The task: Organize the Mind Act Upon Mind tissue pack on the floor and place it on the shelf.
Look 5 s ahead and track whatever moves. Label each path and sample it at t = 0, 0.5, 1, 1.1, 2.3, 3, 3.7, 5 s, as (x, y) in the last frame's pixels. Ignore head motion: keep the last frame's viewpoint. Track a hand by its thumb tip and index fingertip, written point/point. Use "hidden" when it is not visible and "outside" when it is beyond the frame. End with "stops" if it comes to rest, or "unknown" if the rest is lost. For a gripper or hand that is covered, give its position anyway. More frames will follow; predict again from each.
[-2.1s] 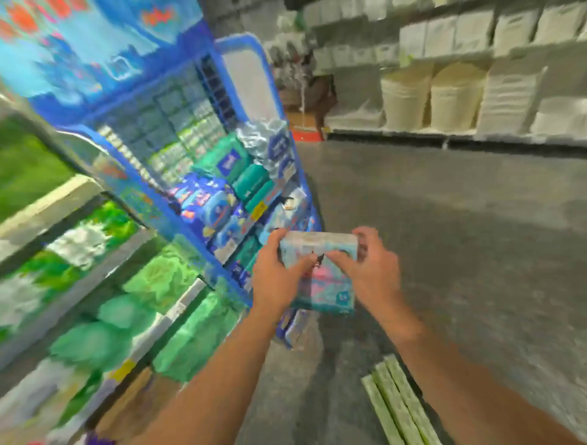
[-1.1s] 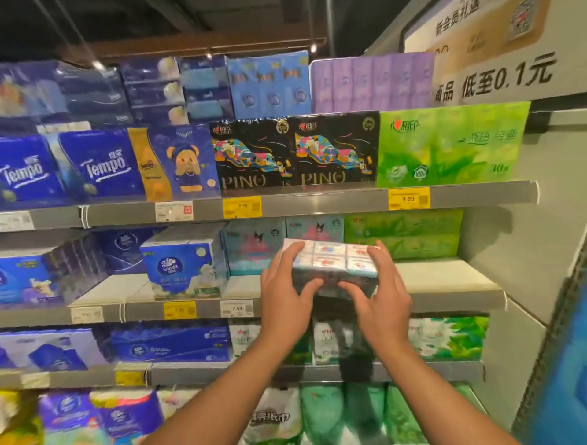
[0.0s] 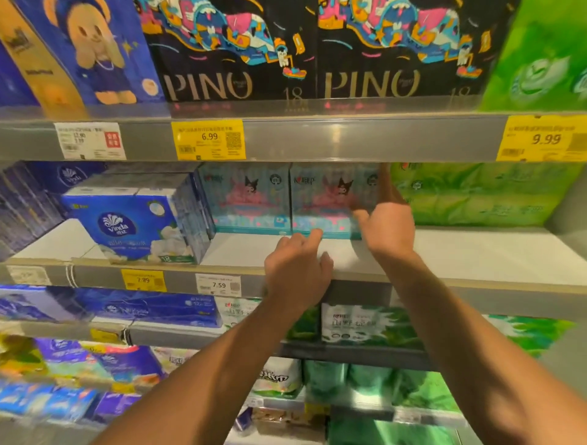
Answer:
left hand: (324, 251)/(318, 240) (362, 284)/(355, 265) unknown
right hand: (359, 208)/(374, 217) (442, 436)/(497, 406) unknown

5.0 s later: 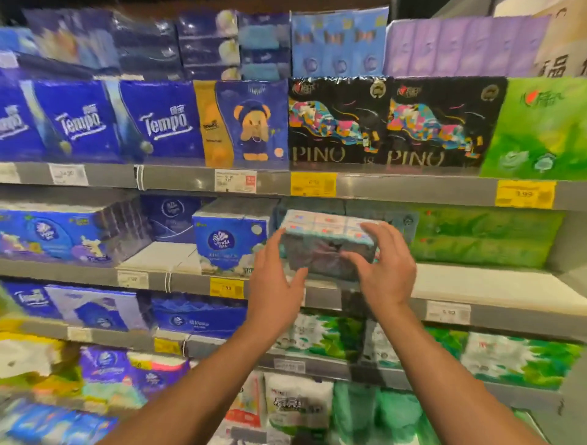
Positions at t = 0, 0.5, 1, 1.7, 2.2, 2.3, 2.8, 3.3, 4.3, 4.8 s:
teal and pink cartoon tissue pack: (328, 244) (308, 238) (308, 219) stops
left hand: (306, 267)/(285, 229) (318, 266)/(307, 251) (358, 298)/(352, 284) unknown
right hand: (343, 252)/(362, 227) (322, 236)/(342, 236) (370, 305)/(391, 273) unknown

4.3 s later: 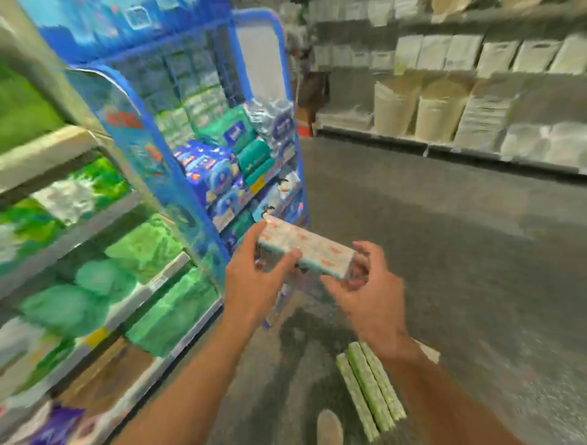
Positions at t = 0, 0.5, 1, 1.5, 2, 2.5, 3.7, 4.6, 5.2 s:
teal and pink cartoon tissue pack: (305, 257) outside outside outside outside outside stops
pale blue and pink cartoon tissue pack: (420, 365) (420, 365) (420, 365) (420, 365) (420, 365) (420, 365) (420, 365) (423, 355) (416, 219)
left hand: (297, 254)/(272, 226) outside outside outside outside outside (436, 332)/(432, 318) (418, 360)/(415, 343) (403, 224)/(401, 201)
right hand: (320, 282)/(346, 248) outside outside outside outside outside (453, 353)/(467, 342) (428, 369)/(436, 354) (422, 228)/(441, 215)

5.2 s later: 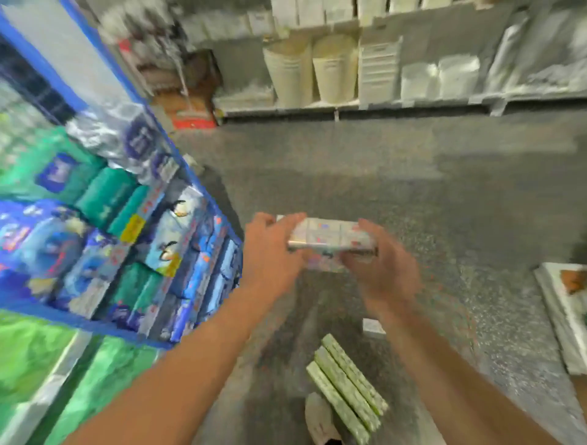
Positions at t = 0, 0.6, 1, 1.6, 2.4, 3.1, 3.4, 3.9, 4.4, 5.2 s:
pale blue and pink cartoon tissue pack: (327, 241) hidden hidden outside outside stops
teal and pink cartoon tissue pack: (373, 328) (373, 328) (373, 328) (373, 328) (373, 328) (373, 328) (373, 328) (373, 328) (373, 328) (352, 276)

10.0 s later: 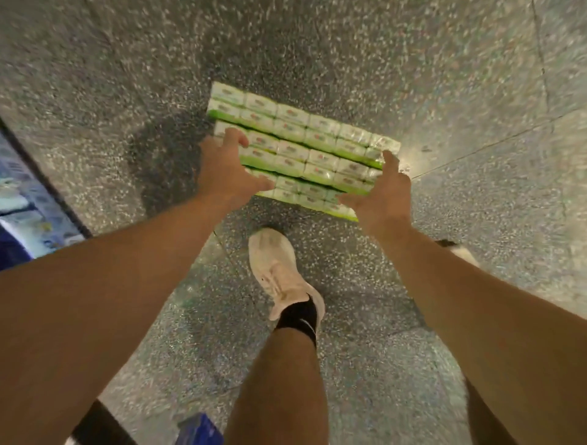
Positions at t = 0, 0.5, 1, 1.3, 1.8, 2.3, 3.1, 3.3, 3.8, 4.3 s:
long green tissue pack: (298, 161) (204, 86) hidden hidden hidden hidden hidden hidden hidden hidden
left hand: (273, 182)/(244, 149) (137, 87)/outside unknown
right hand: (341, 197)/(385, 153) (401, 194)/(405, 101) unknown

